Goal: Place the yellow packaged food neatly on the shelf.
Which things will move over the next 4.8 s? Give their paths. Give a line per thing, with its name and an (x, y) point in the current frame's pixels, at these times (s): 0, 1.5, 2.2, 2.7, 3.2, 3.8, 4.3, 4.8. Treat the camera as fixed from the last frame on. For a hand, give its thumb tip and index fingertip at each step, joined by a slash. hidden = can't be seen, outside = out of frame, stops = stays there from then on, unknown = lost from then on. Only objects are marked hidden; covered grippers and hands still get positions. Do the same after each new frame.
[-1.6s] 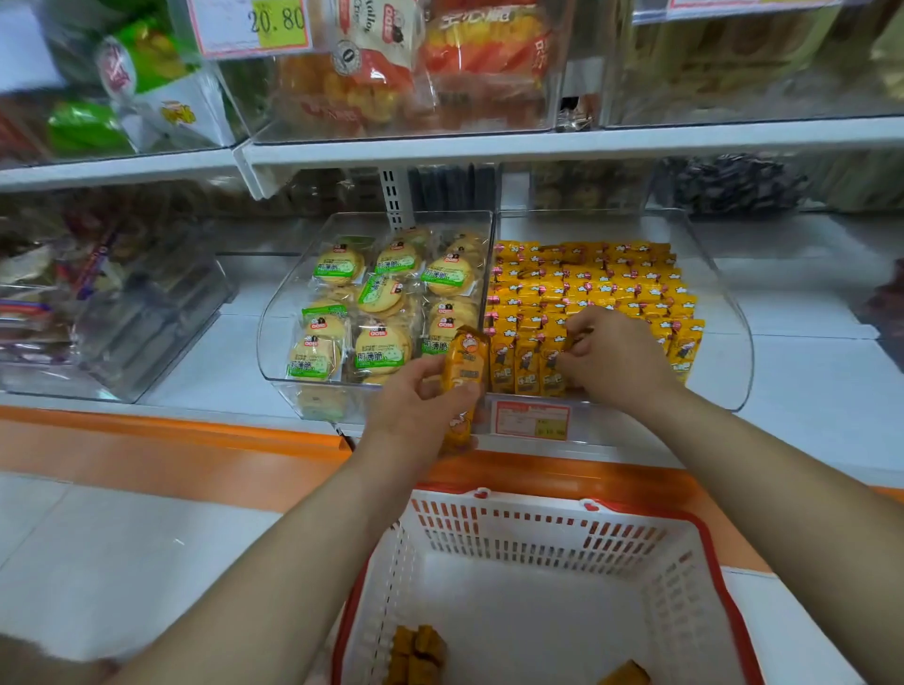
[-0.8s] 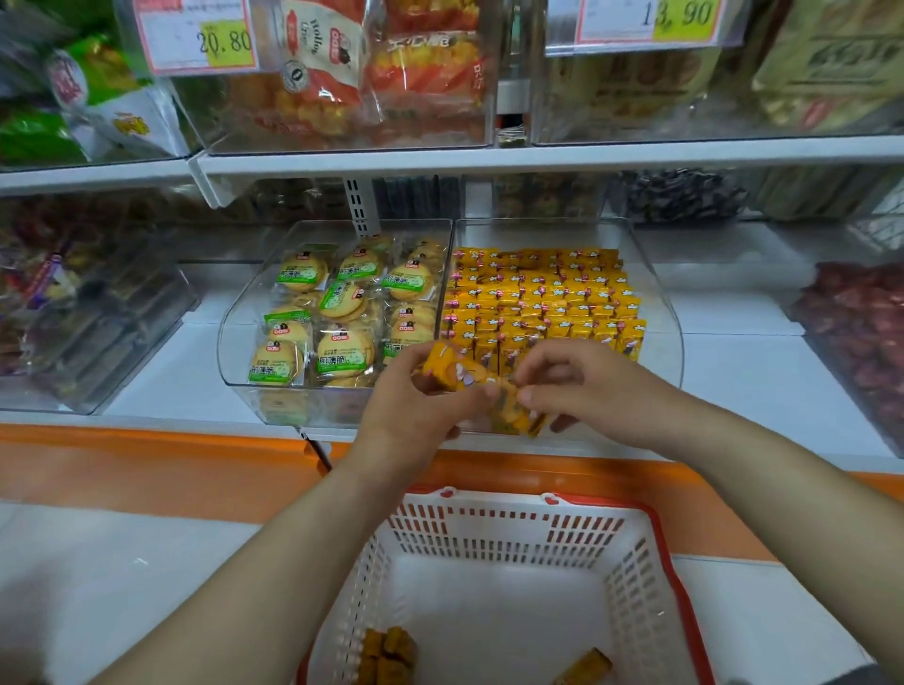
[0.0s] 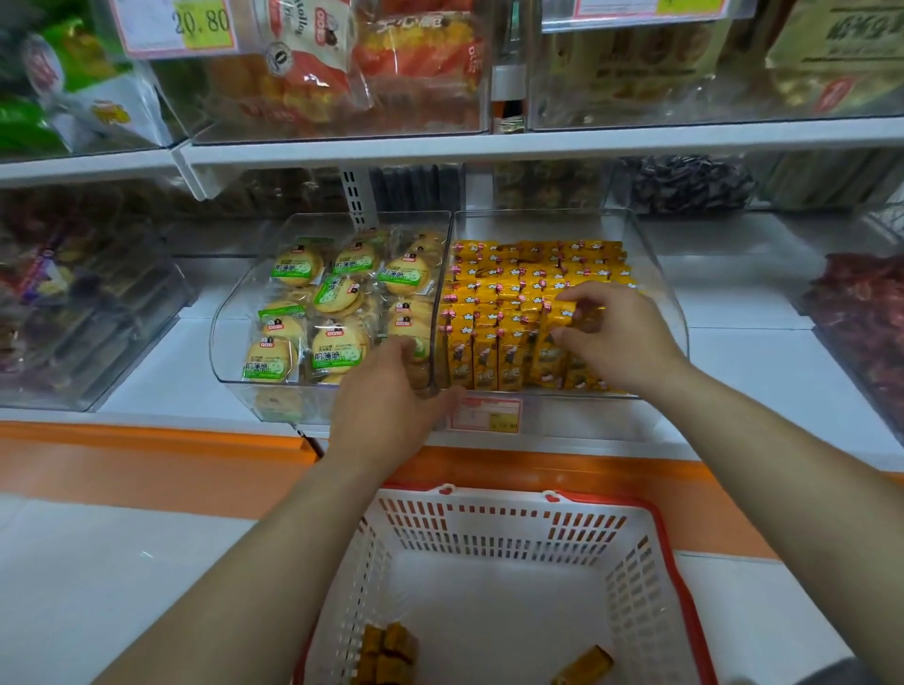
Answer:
yellow snack packet: hidden hidden outside (523, 567) (559, 549) (577, 460) (596, 345) (561, 359)
yellow snack packet: hidden hidden (509, 669) (493, 567) (506, 586) (488, 475) (465, 425) (472, 422)
yellow snack packet: hidden hidden (434, 638) (461, 576) (453, 572) (440, 461) (421, 414) (434, 413)
left hand: (463, 384)/(417, 346) (414, 646)/(410, 642) (444, 646)/(441, 627) (469, 569)/(457, 560) (482, 574)/(479, 465) (529, 446)/(473, 388) (491, 398)/(456, 359) (495, 392)/(462, 364)
right hand: (551, 329)/(553, 298) (551, 675)/(554, 653) outside/(524, 683) (482, 574)/(477, 565) (483, 607)/(483, 573) (562, 416)/(556, 408) (593, 318)/(611, 283) (553, 357)/(559, 331)

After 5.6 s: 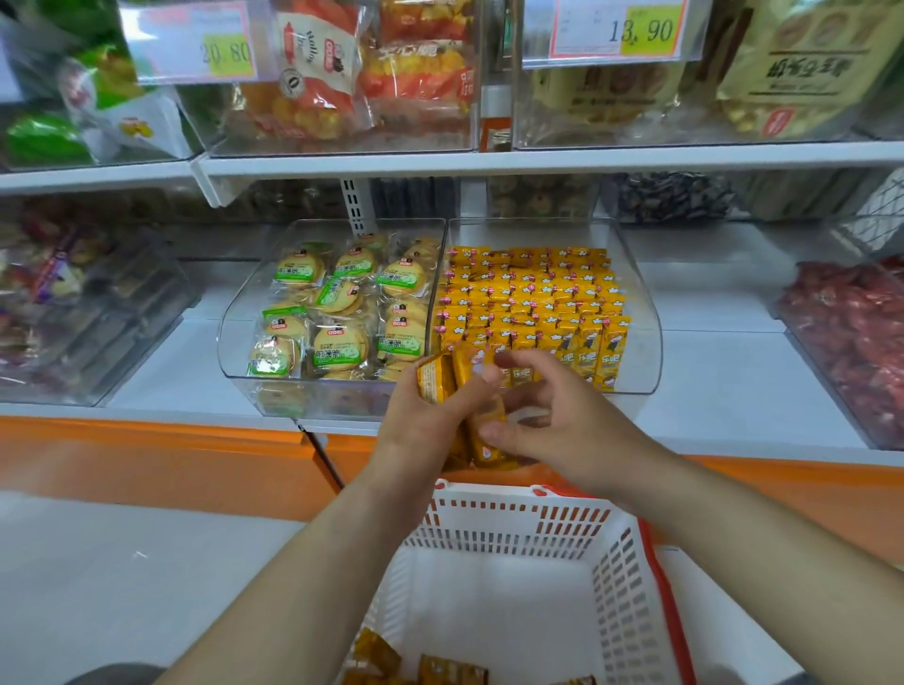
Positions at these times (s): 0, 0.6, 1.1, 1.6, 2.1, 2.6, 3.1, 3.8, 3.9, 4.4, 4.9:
yellow snack packet: (482, 403) (597, 335) (574, 359) hidden hidden hidden hidden hidden hidden hidden hidden
yellow snack packet: hidden (471, 401) (468, 399) (492, 398) (568, 404) (633, 338) (637, 344) (606, 353) (604, 356) (607, 358) hidden
yellow snack packet: (441, 405) (437, 405) (435, 406) (457, 408) (499, 426) (485, 421) (570, 308) (549, 317) (549, 317) (549, 320) (645, 358)
left hand: (503, 371)/(482, 358) (477, 386)/(461, 359) (474, 386)/(459, 363) (498, 386)/(493, 366) (551, 400)/(540, 382) (525, 389)/(520, 389) (592, 339)/(577, 288) (572, 349)/(559, 302) (574, 349)/(559, 303) (565, 348)/(565, 274) (657, 349)/(667, 333)
right hand: (477, 429)/(487, 358) (597, 333)/(623, 294) (576, 360)/(569, 324) (547, 355)/(544, 339) (544, 361)/(592, 366) (644, 312)/(655, 290) (619, 331)/(620, 306) (591, 337)/(606, 327) (588, 342)/(601, 330) (616, 315)/(624, 292) (676, 327)/(648, 308)

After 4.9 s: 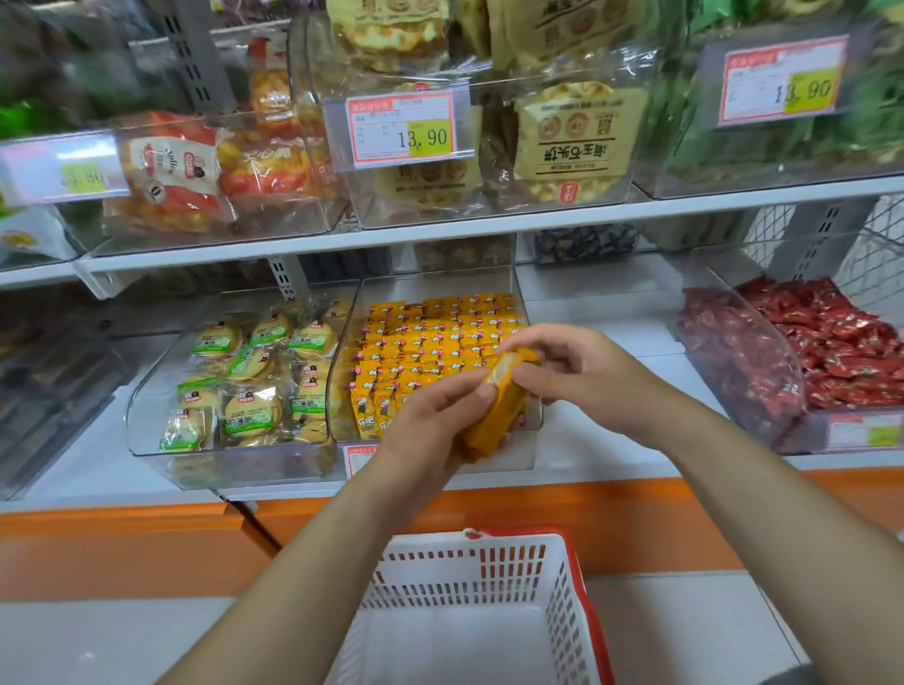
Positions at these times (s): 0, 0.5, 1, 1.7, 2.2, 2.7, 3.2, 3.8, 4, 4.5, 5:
yellow snack packet: (499, 401) (507, 390) (515, 366) (514, 394) (505, 407) hidden hidden hidden hidden hidden hidden
yellow snack packet: hidden hidden hidden hidden hidden hidden hidden hidden hidden (483, 647) (451, 608)
yellow snack packet: hidden hidden hidden hidden outside outside outside outside outside (460, 667) (421, 619)
yellow snack packet: hidden hidden hidden hidden hidden hidden hidden outside outside (428, 668) (405, 619)
yellow snack packet: hidden hidden hidden hidden outside outside outside outside outside (403, 645) (363, 618)
left hand: (500, 393)/(517, 376) (504, 390)/(518, 381) (505, 411)/(500, 371) (495, 397)/(488, 370) (425, 575)/(425, 564) outside outside outside outside (425, 664)/(409, 647) (426, 626)/(418, 610)
right hand: (511, 372)/(496, 355) (512, 368)/(504, 343) (510, 355)/(506, 323) (523, 385)/(511, 377) (464, 559)/(465, 544) outside outside outside outside (456, 673)/(472, 644) (424, 616)/(423, 597)

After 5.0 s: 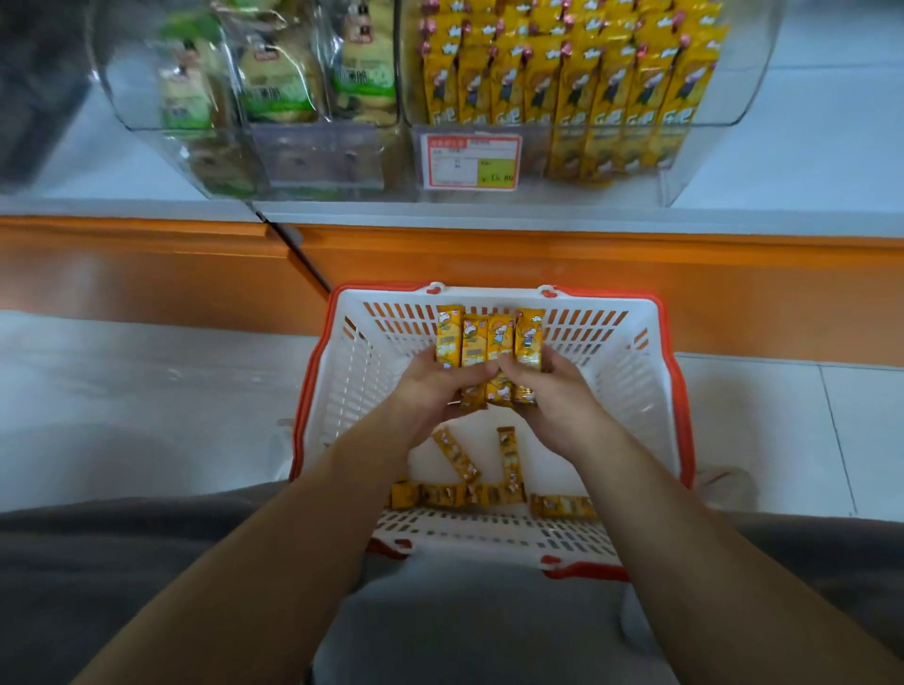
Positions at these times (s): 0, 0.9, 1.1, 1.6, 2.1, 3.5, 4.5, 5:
yellow snack packet: (527, 354) (516, 94) (486, 7) (439, 91) hidden hidden hidden hidden
yellow snack packet: (500, 359) (363, 134) (353, 83) (369, 96) (414, 61) (474, 50) hidden hidden
yellow snack packet: (475, 360) (319, 147) (310, 104) (334, 112) (372, 83) (413, 86) outside (514, 92)
yellow snack packet: (449, 346) (139, 4) outside outside outside outside outside outside
left hand: (499, 368)/(487, 354) (364, 147)/(342, 132) (354, 95)/(326, 89) (371, 107)/(331, 97) (408, 76)/(374, 66) (451, 80)/(419, 57) (394, 40)/(406, 54) (378, 56)/(336, 45)
right hand: (499, 358)/(495, 342) (536, 22)/outside outside (434, 111)/(435, 83) (426, 1)/outside outside outside (505, 80)/(501, 44)

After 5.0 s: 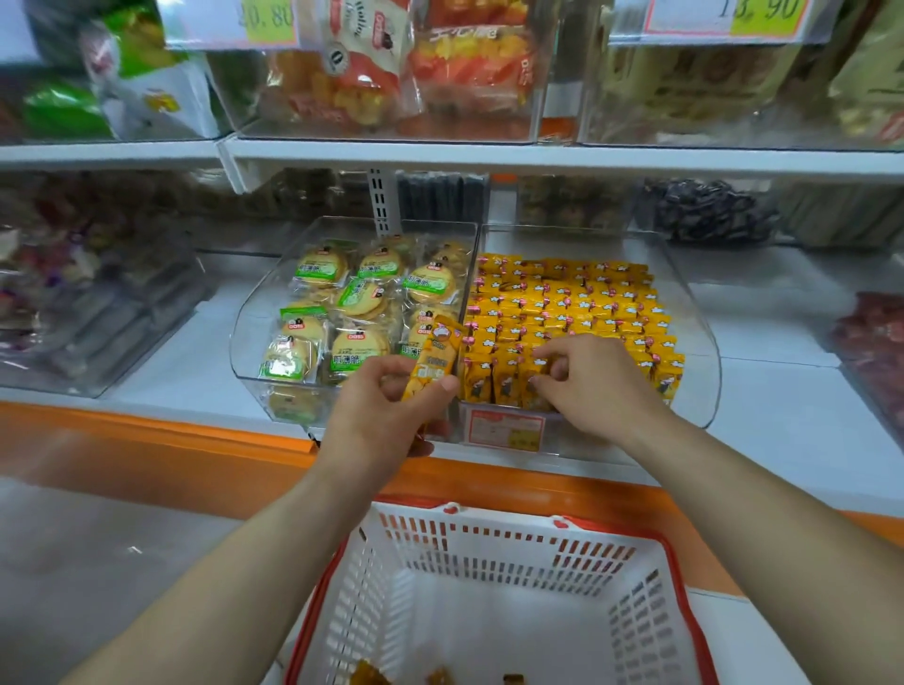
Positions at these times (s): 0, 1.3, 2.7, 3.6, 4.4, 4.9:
yellow snack packet: (432, 367) (607, 333) hidden hidden hidden hidden
yellow snack packet: hidden hidden outside outside outside (520, 601)
yellow snack packet: hidden hidden hidden hidden outside (495, 620)
yellow snack packet: hidden hidden outside outside outside (471, 594)
left hand: (451, 372)/(422, 360) (557, 416)/(542, 352) (457, 670)/(443, 639) outside outside (501, 604)/(491, 603)
right hand: (531, 372)/(527, 346) (615, 314)/(625, 288) (515, 667)/(521, 635) outside outside (515, 610)/(516, 582)

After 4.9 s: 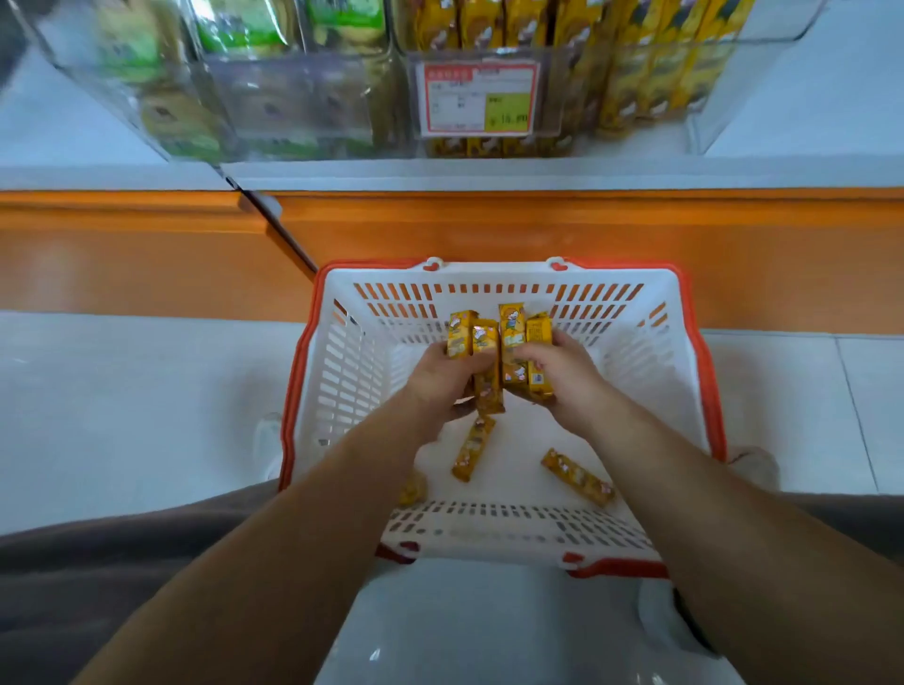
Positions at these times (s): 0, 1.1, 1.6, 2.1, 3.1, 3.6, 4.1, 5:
yellow snack packet: (538, 354) (620, 3) (592, 20) outside outside hidden hidden hidden
yellow snack packet: (513, 346) outside outside outside outside outside outside hidden
yellow snack packet: (487, 366) (449, 22) (424, 29) (400, 4) (461, 29) (503, 23) (497, 63) (566, 91)
yellow snack packet: (460, 346) outside outside outside outside outside outside outside
left hand: (493, 351)/(483, 352) outside outside outside outside outside (555, 51)/(501, 8) (651, 39)/(584, 22)
right hand: (507, 355)/(508, 332) outside outside outside outside outside outside outside

